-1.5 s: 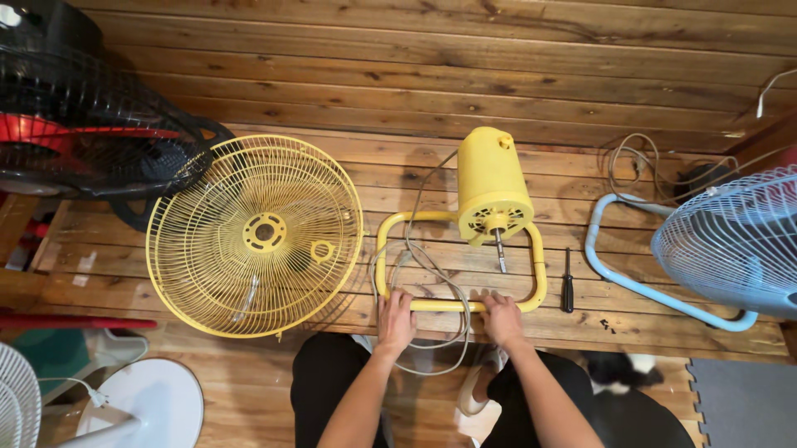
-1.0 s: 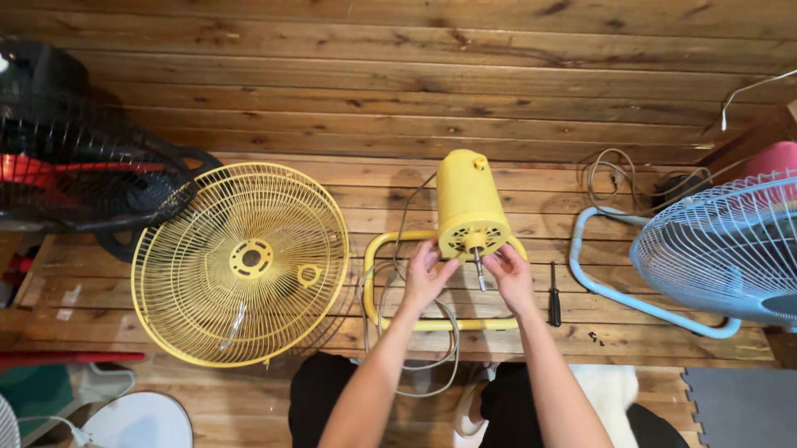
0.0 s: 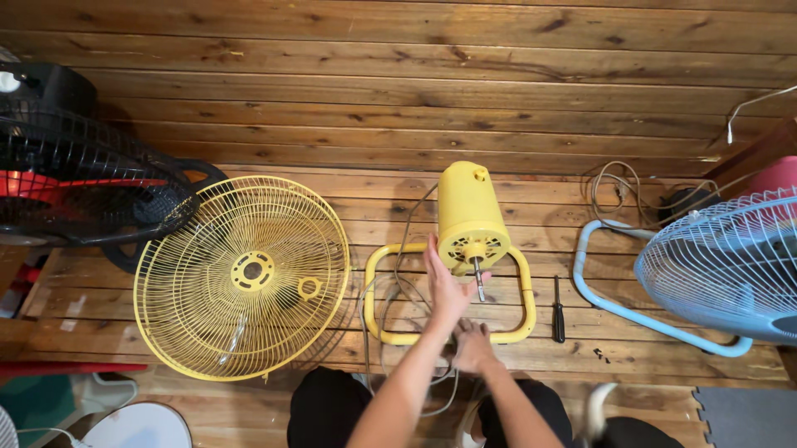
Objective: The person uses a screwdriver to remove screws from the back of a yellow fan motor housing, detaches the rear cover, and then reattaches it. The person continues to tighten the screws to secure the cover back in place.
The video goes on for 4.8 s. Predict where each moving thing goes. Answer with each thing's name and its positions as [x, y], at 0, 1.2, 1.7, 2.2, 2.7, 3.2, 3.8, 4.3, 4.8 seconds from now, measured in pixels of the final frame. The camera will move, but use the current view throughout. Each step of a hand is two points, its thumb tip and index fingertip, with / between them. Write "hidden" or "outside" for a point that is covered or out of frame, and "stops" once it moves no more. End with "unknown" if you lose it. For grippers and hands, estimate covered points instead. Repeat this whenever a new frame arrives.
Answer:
yellow fan motor on tubular stand: [472, 228] [460, 179] [459, 178] [462, 181] [465, 184] [466, 183] [470, 192] stops
left hand: [489, 274]/[429, 235] [463, 194]/[448, 192] [467, 191]/[461, 190] [467, 193]/[462, 191] [474, 205]/[465, 203] [475, 204]/[470, 200] [482, 208]/[472, 199] [475, 204]/[446, 199] [448, 211]/[440, 200]
right hand: [448, 358]/[454, 327] [442, 329]/[448, 319] [441, 333]/[447, 323] [436, 345]/[445, 313] [480, 154]/[476, 137] [469, 148]/[476, 139] [453, 182]/[442, 168] [485, 211]/[487, 207] [483, 213]/[485, 209]

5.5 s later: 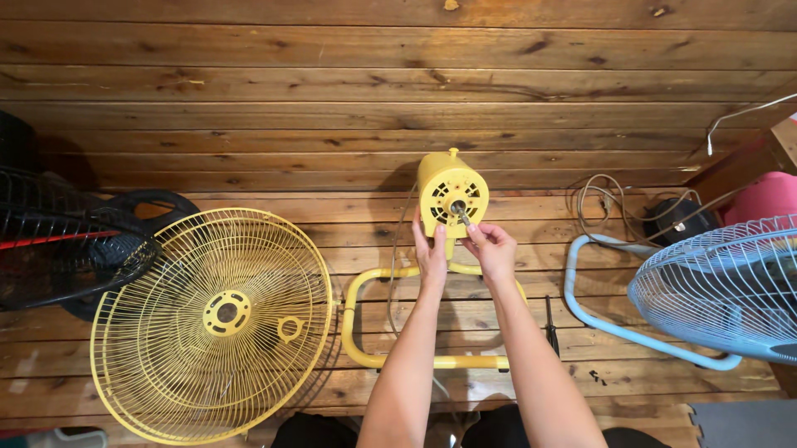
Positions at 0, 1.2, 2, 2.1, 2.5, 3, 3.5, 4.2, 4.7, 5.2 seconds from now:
yellow fan motor on tubular stand: [452, 207] [448, 207] [449, 215] [448, 214] [448, 212] [433, 211] [432, 208] [444, 211] [448, 210] [450, 207]
right hand: [473, 227]/[473, 227] [469, 225]/[471, 229] [461, 181]/[459, 173] [460, 180]/[459, 172] [479, 174]/[483, 155] [595, 355]/[596, 353] [599, 379]/[596, 365] [597, 368]/[599, 362] [544, 266]/[547, 260] [466, 195]/[465, 189]

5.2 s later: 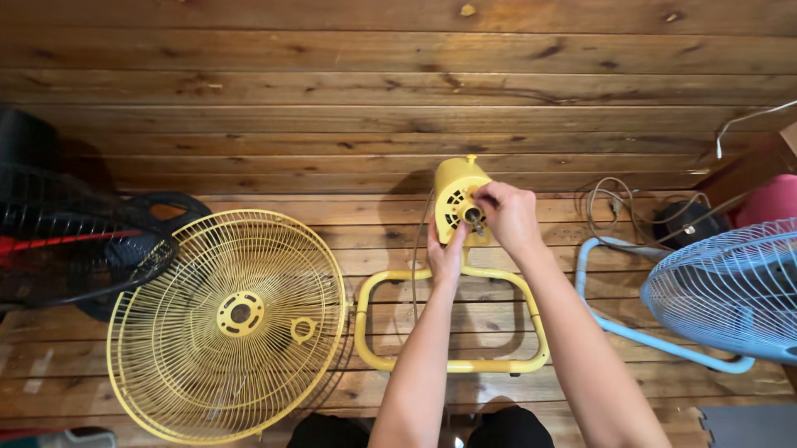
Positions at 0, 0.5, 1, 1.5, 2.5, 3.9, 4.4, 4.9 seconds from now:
black-handled screwdriver: hidden hidden hidden hidden [558, 336] [505, 244] [505, 241] [506, 228]
right hand: [480, 198]/[478, 192] [474, 197]/[474, 193] [475, 199]/[476, 192] [473, 198]/[480, 197] [544, 352]/[565, 338] [502, 260]/[513, 245] [501, 256]/[511, 242] [506, 248]/[505, 227]

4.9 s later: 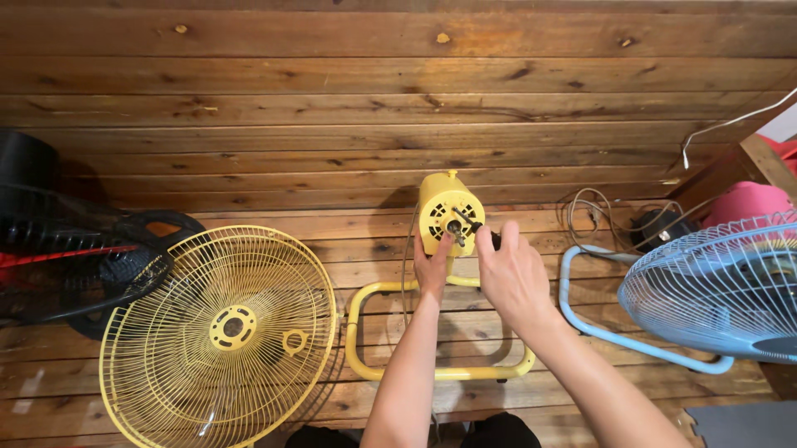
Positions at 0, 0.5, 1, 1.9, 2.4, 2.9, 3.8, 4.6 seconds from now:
yellow fan motor on tubular stand: [450, 224] [449, 223] [447, 226] [446, 226] [447, 227] [446, 229] [446, 243] [453, 251]
black-handled screwdriver: [482, 230] [475, 228] [472, 227] [466, 228] [469, 233] [466, 237] [468, 278] [473, 315]
small black screw: [453, 209] [452, 208] [451, 210] [449, 211] [450, 211] [448, 215] [449, 237] [456, 254]
left hand: [448, 235]/[426, 225] [448, 235]/[426, 225] [446, 236]/[428, 227] [445, 238]/[428, 227] [446, 238]/[427, 227] [445, 241]/[428, 228] [441, 263]/[431, 248] [449, 275]/[430, 259]
right hand: [489, 252]/[487, 232] [476, 246]/[482, 233] [483, 244]/[483, 229] [473, 248]/[482, 241] [476, 257]/[479, 247] [470, 265]/[482, 250] [470, 306]/[486, 294] [470, 335]/[493, 327]

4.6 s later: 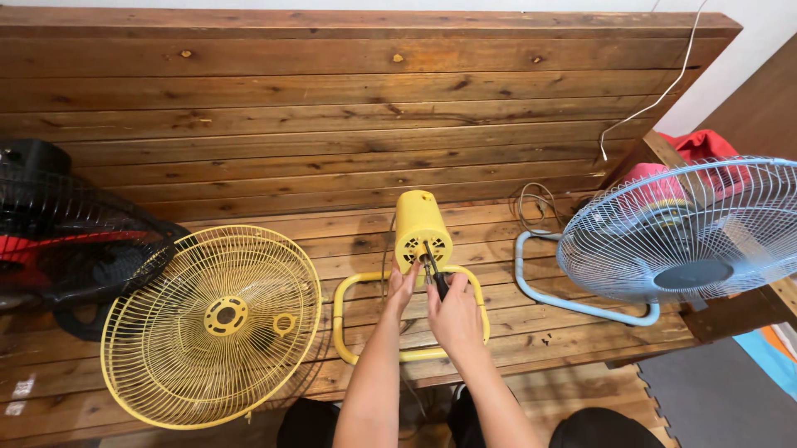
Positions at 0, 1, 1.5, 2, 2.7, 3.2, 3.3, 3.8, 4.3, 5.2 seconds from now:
black-handled screwdriver: [436, 274] [437, 272] [443, 280] [441, 278] [443, 277] [446, 280] stops
left hand: [420, 259]/[404, 249] [421, 261]/[400, 249] [423, 266]/[405, 252] [419, 242]/[407, 212] [426, 236]/[424, 217] [429, 239]/[428, 219] stops
right hand: [435, 289]/[452, 283] [437, 289]/[447, 293] [445, 298]/[451, 278] [441, 292]/[449, 284] [443, 293]/[451, 280] [450, 300]/[456, 282] [450, 294]/[458, 280] [447, 296]/[465, 285] [453, 279]/[454, 285] [448, 292]/[460, 281]

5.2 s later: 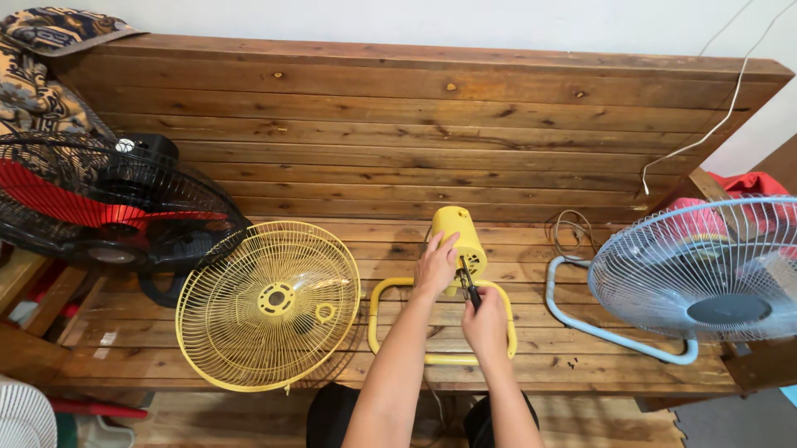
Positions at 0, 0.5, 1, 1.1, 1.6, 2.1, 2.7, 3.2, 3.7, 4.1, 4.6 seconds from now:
black-handled screwdriver: [472, 290] [467, 285] [556, 353] [580, 358] [567, 355] [563, 352] [552, 318] [531, 319] [522, 341] [516, 341] [487, 327]
small black screw: hidden hidden hidden hidden hidden hidden [525, 320] [508, 312] [492, 304] [484, 302] [467, 293]
left hand: [454, 252]/[457, 234] [452, 252]/[456, 235] [474, 264]/[476, 243] [511, 288]/[517, 272] [531, 337]/[535, 335] [533, 332]/[539, 327] [523, 320]/[525, 320] [500, 308]/[502, 307] [482, 299]/[481, 298] [480, 300]/[481, 298] [462, 291]/[460, 288]
right hand: [470, 299]/[483, 290] [466, 296]/[477, 294] [534, 352]/[550, 357] [560, 364]/[575, 366] [564, 359]/[568, 356] [560, 363]/[567, 355] [531, 322]/[539, 316] [516, 330]/[533, 331] [528, 353]/[533, 346] [520, 350]/[526, 343] [491, 347]/[496, 328]

